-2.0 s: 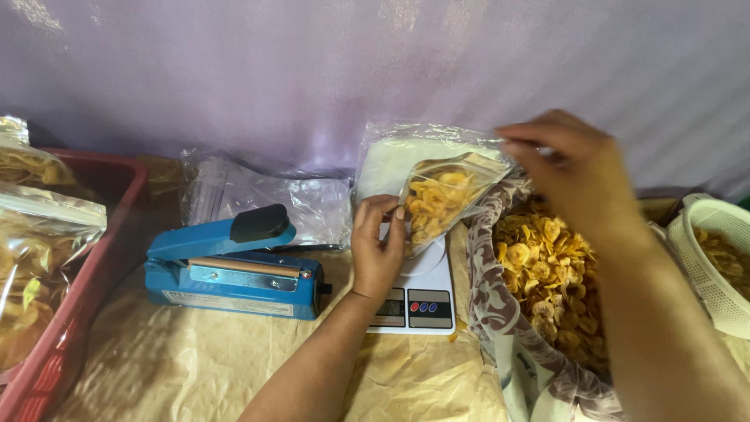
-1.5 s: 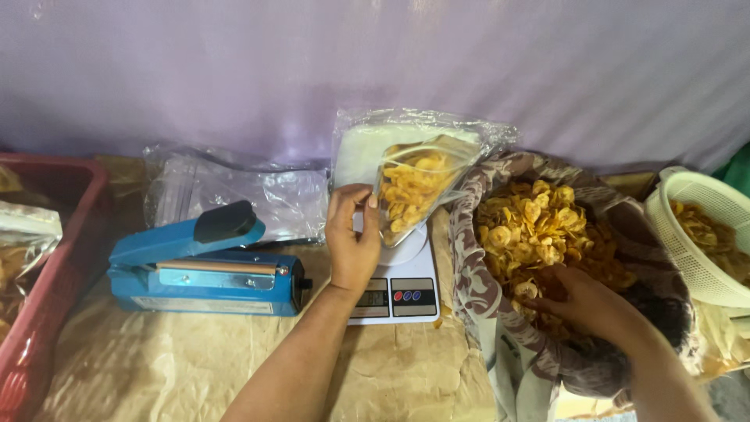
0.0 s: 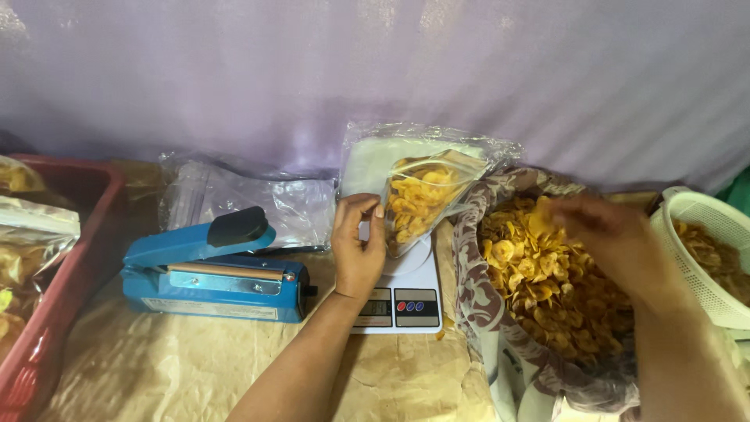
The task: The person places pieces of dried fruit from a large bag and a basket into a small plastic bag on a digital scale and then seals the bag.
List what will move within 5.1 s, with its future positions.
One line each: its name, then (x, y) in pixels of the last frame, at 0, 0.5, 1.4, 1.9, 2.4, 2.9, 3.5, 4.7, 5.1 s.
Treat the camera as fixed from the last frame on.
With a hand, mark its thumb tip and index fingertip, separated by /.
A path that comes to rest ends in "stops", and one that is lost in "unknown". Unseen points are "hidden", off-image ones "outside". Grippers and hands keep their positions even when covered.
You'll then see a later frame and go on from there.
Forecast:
yellow banana chip: (541, 216) (444, 154) hidden hidden hidden hidden hidden hidden hidden
yellow banana chip: hidden hidden hidden (512, 160) (445, 154) hidden hidden hidden hidden
yellow banana chip: hidden hidden hidden hidden hidden hidden hidden (548, 262) (471, 147)
right hand: (554, 216)/(542, 205) (473, 149)/(453, 133) (550, 283)/(550, 260) (532, 164)/(520, 146) (482, 146)/(472, 132) (531, 273)/(527, 256) (466, 147)/(451, 135) (536, 265)/(541, 263) (495, 148)/(494, 141)

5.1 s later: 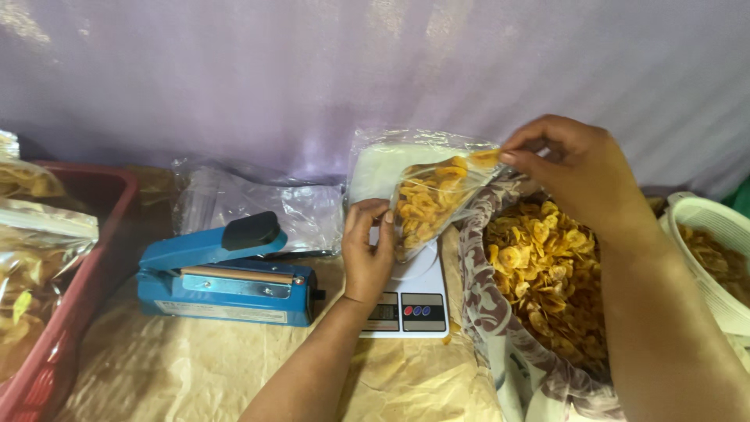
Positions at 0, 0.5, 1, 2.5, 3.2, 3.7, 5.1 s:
right hand: (508, 159)/(507, 151) (518, 176)/(515, 165) (463, 214)/(456, 216) (553, 260)/(550, 243) (556, 277)/(553, 260) (548, 254)/(544, 249) (555, 301)/(559, 287)

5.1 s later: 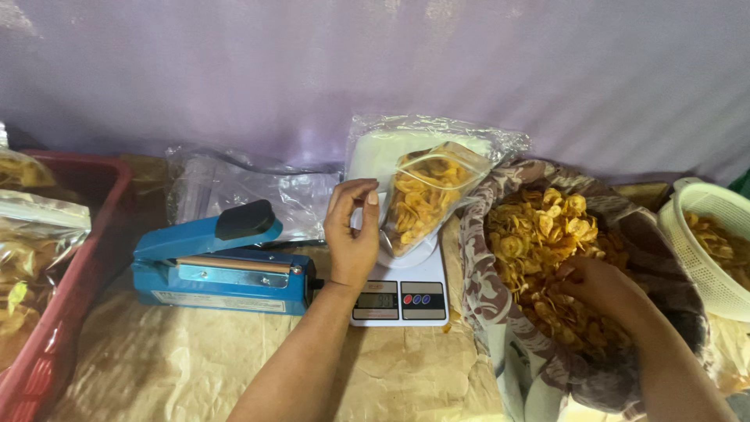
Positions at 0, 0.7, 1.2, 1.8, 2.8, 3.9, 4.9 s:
clear zip pouch of banana chips: (430, 193) (430, 193) (425, 187) (420, 204) (423, 206) (417, 199) (411, 197)
left hand: (374, 194)/(376, 186) (380, 194)/(379, 177) (389, 188)/(394, 175) (397, 158)/(407, 132) (433, 226)/(427, 140) (428, 188)/(427, 174) (420, 187)/(426, 162)
right hand: (555, 288)/(559, 275) (542, 265)/(553, 248) (471, 167)/(460, 165) (484, 186)/(474, 171) (448, 195)/(451, 171) (442, 183)/(452, 148) (428, 195)/(425, 174)

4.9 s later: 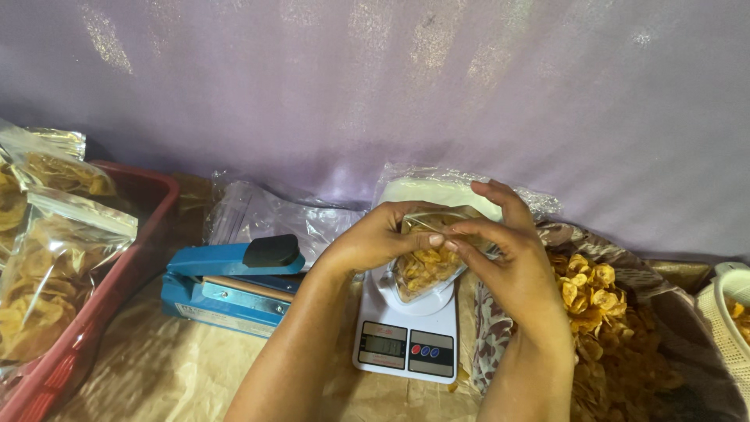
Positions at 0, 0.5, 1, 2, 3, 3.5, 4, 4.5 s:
clear zip pouch of banana chips: (431, 250) (431, 250) (438, 245) (429, 254) (435, 256) (437, 254) (451, 246) (472, 211)
left hand: (442, 240)/(452, 215) (444, 238)/(453, 216) (437, 216)/(440, 210) (447, 212)/(450, 203) (429, 191)/(442, 193) (441, 200)/(445, 198) (437, 198)/(445, 195) (462, 246)/(461, 201)
right hand: (449, 249)/(448, 228) (454, 239)/(461, 216) (468, 227)/(488, 193) (467, 215)/(473, 201) (490, 206)/(482, 204) (481, 206)/(477, 201) (504, 193)/(497, 192) (533, 192)/(518, 183)

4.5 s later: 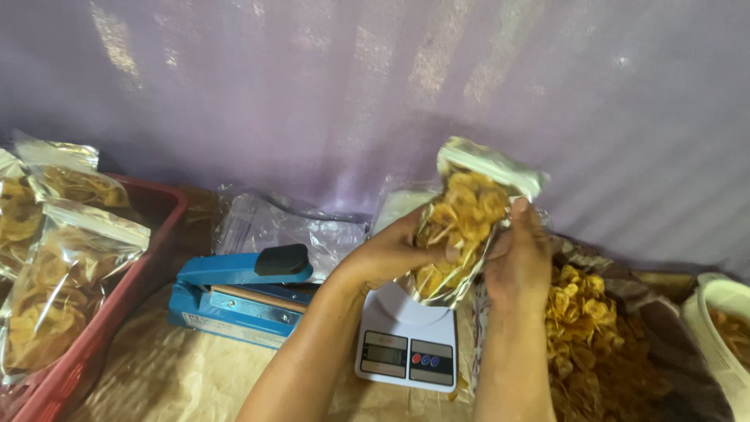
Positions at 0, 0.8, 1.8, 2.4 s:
clear zip pouch of banana chips: (466, 220) (455, 224) (440, 262) (456, 294)
left hand: (457, 254)/(456, 211) (424, 197)/(441, 202) (447, 213)/(449, 214) (428, 218)/(440, 233)
right hand: (523, 201)/(509, 193) (497, 202)/(487, 195) (477, 219)/(479, 210) (519, 239)/(517, 238)

